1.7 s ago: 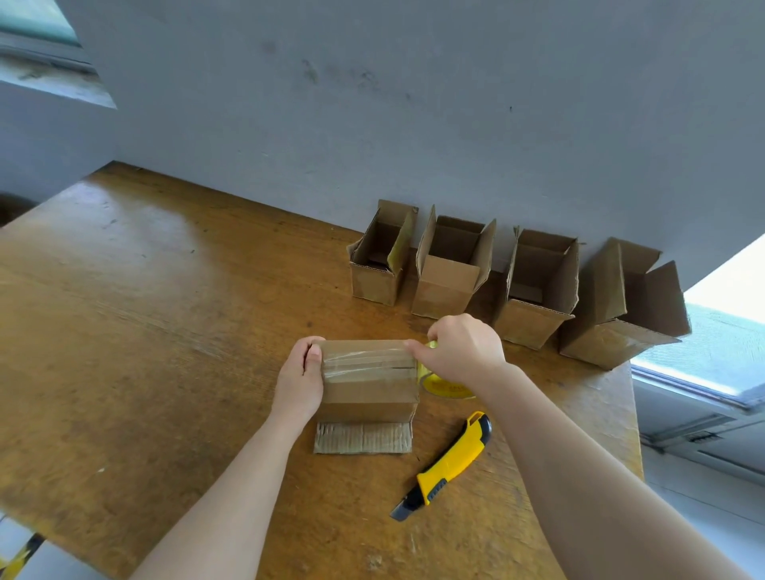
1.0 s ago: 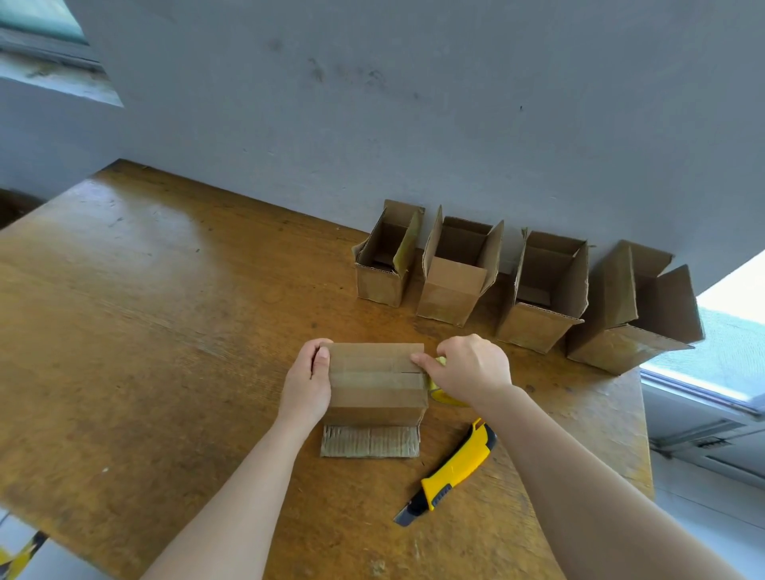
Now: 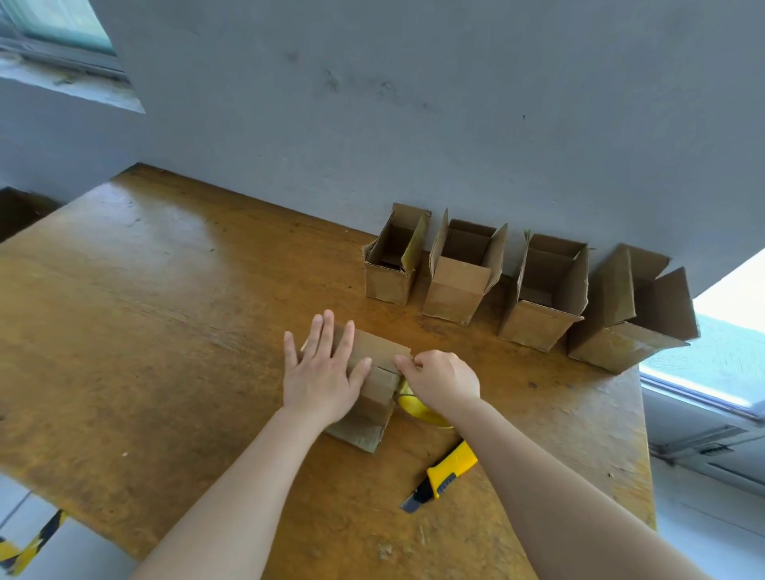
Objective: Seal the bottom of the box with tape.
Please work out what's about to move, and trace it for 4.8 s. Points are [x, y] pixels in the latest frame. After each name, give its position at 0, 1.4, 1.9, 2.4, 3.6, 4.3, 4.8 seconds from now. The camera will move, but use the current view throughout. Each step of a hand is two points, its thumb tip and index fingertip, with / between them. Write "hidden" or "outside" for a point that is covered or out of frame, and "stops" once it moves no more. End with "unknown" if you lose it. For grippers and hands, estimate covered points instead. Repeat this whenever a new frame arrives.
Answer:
small brown cardboard box: [355, 383] [318, 339] [316, 334] [308, 333] stops
yellow tape roll: [426, 403] [364, 416] [350, 412] [346, 415] [323, 414] [322, 419] [312, 421]
yellow and black utility knife: [452, 468] [452, 468] [452, 468] [452, 468] [393, 398] [368, 383] [397, 416]
left hand: [367, 352]/[346, 315] [354, 359]/[335, 305] [345, 363]/[341, 305] [307, 386]/[313, 390] [328, 392]/[311, 376] stops
right hand: [398, 351]/[411, 369] [341, 376]/[349, 402] [324, 406]/[332, 405] [329, 422]/[336, 400] [383, 397]/[374, 373] [339, 369]/[351, 368] [368, 410]/[390, 407]

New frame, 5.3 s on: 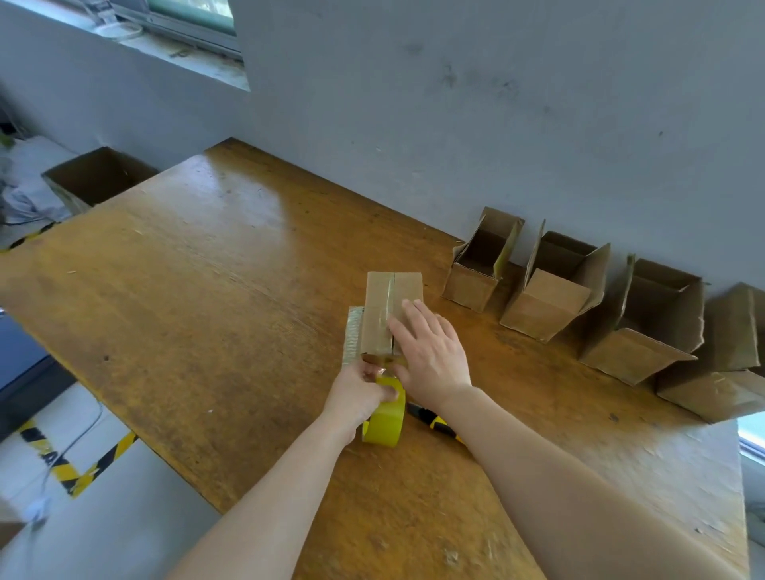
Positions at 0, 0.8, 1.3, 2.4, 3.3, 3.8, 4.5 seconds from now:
small brown cardboard box: [391, 321] [393, 320] [394, 324] [392, 323] [390, 305] [376, 321] [356, 336]
yellow tape roll: [384, 411] [364, 432] [354, 442] stops
left hand: [398, 389]/[385, 369] [386, 414]/[387, 394] [376, 373]/[363, 370] [390, 364]/[366, 305] [352, 325]/[363, 324] [313, 288]/[339, 318] [325, 334]/[331, 310]
right hand: [387, 360]/[388, 313] [385, 362]/[390, 320] [402, 370]/[393, 320] [418, 368]/[426, 315] [382, 300]/[453, 265] [317, 331]/[355, 252] [369, 337]/[397, 308]

